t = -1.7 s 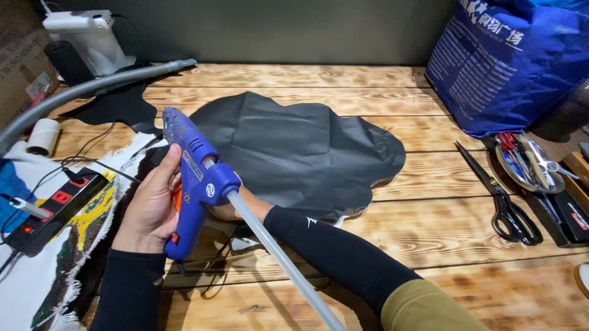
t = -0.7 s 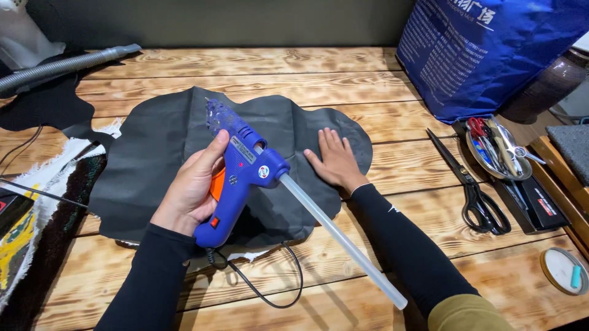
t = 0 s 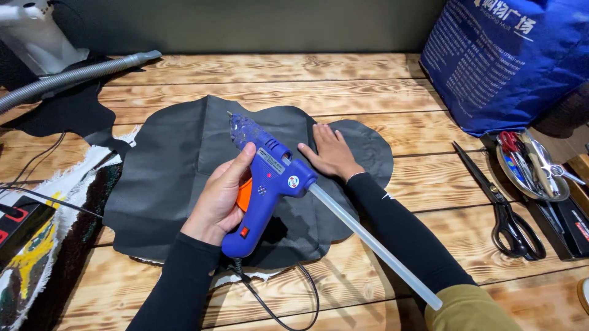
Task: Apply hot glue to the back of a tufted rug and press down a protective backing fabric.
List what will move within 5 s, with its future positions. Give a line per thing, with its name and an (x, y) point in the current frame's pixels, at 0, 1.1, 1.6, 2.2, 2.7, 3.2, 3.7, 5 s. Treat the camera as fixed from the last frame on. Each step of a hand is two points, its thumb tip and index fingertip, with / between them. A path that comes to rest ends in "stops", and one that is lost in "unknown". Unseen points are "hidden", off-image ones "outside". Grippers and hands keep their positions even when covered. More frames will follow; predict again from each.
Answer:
blue hot glue gun: (269, 167) (285, 180) (302, 184) (305, 183) (314, 172) (372, 184) (407, 201) (406, 176)
black backing fabric sheet: (235, 179) (235, 179) (235, 179) (235, 179) (235, 179) (235, 179) (235, 179) (249, 201)
left hand: (246, 147)/(267, 155) (264, 162)/(276, 169) (286, 170)/(292, 168) (290, 167)/(297, 166) (301, 160)/(303, 158) (298, 189)/(294, 175) outside/(279, 321) (153, 252)/(155, 250)
right hand: (303, 145)/(319, 124) (327, 160)/(334, 137) (333, 146)/(342, 124) (322, 161)/(321, 137) (422, 210)/(409, 215) (363, 211)/(358, 208) (388, 221)/(379, 216) (387, 186)/(380, 179)

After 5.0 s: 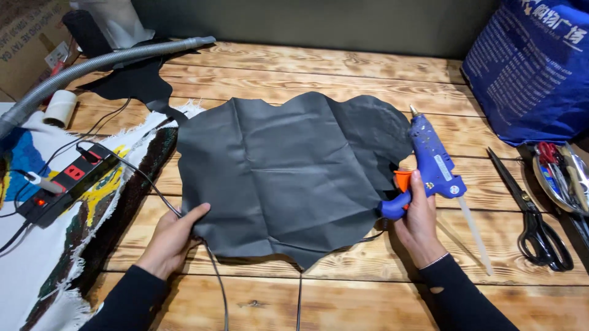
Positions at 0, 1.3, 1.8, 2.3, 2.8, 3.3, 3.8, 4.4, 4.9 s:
blue hot glue gun: (434, 168) (579, 232) (530, 208) (470, 147) (425, 135) (419, 132) (397, 138) (369, 123) (364, 122)
black backing fabric sheet: (287, 175) (396, 96) (437, 128) (439, 106) (438, 111) (431, 113) (411, 117) (404, 113) (402, 114)
colorful tufted rug: (296, 176) (296, 176) (296, 176) (296, 176) (296, 165) (287, 178) (269, 193) (266, 185) (266, 185)
left hand: (203, 205)/(203, 205) outside/(449, 9) (368, 97)/(356, 100) (401, 139)/(403, 116) (361, 119)/(370, 102) (340, 110)/(329, 111) (332, 108)/(331, 109) stops
right hand: (415, 175)/(409, 170) (548, 236)/(530, 230) (503, 222)/(491, 222) (459, 162)/(446, 156) (412, 146)/(405, 139) (406, 148)/(402, 140) (391, 160)/(383, 149) (370, 127)/(362, 138) (363, 126)/(359, 135)

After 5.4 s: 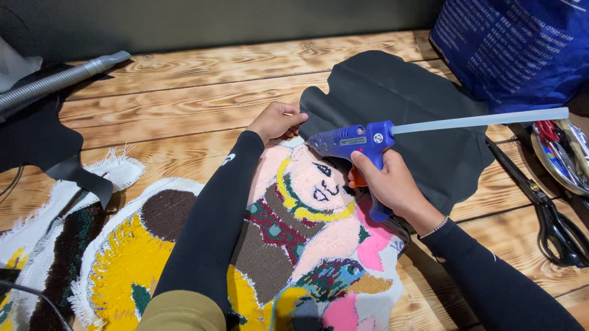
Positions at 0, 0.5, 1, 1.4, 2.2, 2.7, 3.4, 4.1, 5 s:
blue hot glue gun: (354, 144) (350, 148) (354, 152) (356, 155) (360, 148) (358, 153) (363, 152) (362, 152) (362, 165)
right hand: (355, 154)/(352, 157) (350, 158)/(349, 164) (354, 162)/(355, 171) (357, 167)/(358, 178) (359, 161)/(365, 172) (359, 166)/(365, 177) (364, 166)/(365, 177) (362, 167)/(370, 172) (364, 180)/(373, 198)

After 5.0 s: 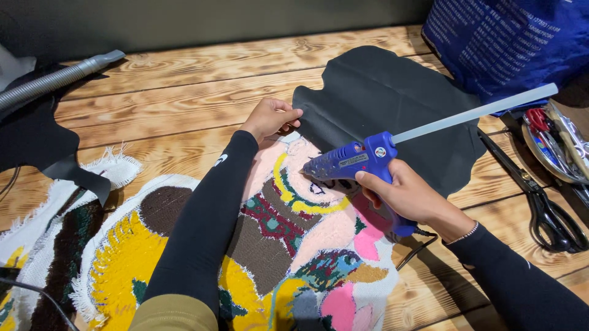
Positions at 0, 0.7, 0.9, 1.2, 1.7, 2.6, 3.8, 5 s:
blue hot glue gun: (355, 161) (373, 157) (372, 157) (372, 159) (375, 160) (373, 167) (373, 154) (399, 174)
left hand: (301, 112)/(296, 118) (306, 102)/(301, 118) (307, 94)/(288, 117) (312, 90)/(287, 110) (306, 111)/(307, 110) (302, 107)/(299, 112) (295, 104)/(296, 102) (293, 102)/(293, 98)
right hand: (358, 176)/(367, 193) (375, 172)/(387, 195) (375, 174)/(382, 193) (377, 177)/(370, 179) (375, 176)/(380, 190) (376, 183)/(388, 203) (375, 169)/(372, 179) (401, 191)/(420, 208)

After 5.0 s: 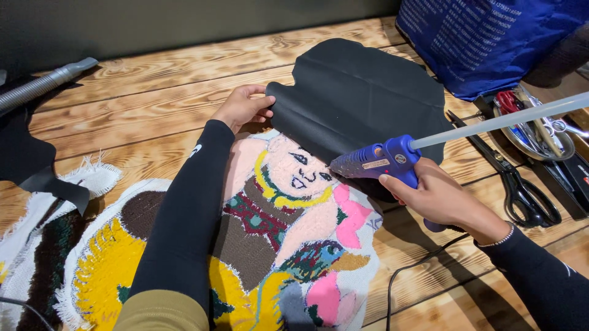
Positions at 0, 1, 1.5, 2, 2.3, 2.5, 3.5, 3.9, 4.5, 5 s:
blue hot glue gun: (379, 163) (396, 174) (392, 175) (386, 178) (381, 173) (381, 170) (377, 167) (366, 169) (312, 131) (308, 132)
right hand: (382, 180)/(402, 195) (397, 190)/(419, 209) (394, 192)/(413, 209) (390, 197)/(408, 213) (385, 192)/(401, 208) (386, 188)/(389, 200) (381, 185)/(399, 202) (372, 187)/(368, 191) (314, 142)/(322, 153) (310, 142)/(321, 158)

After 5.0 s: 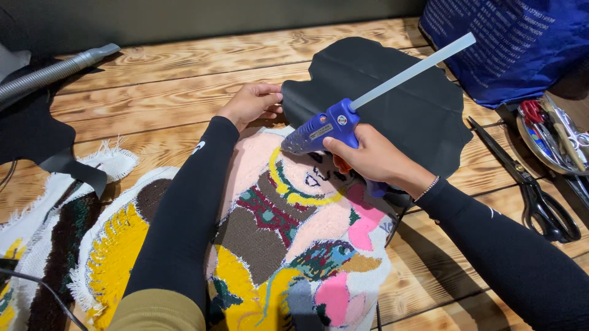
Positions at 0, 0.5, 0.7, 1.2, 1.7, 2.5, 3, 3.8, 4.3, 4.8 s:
blue hot glue gun: (325, 131) (338, 145) (343, 152) (359, 168) (381, 174) (394, 178) (404, 190) (403, 178) (419, 177) (415, 178)
right hand: (326, 141)/(336, 158) (338, 158)/(353, 177) (343, 165)/(358, 181) (360, 183)/(373, 198) (383, 191)/(395, 207) (398, 194)/(407, 211) (408, 207)/(422, 224) (407, 194)/(416, 209) (421, 193)/(428, 208) (417, 196)/(427, 211)

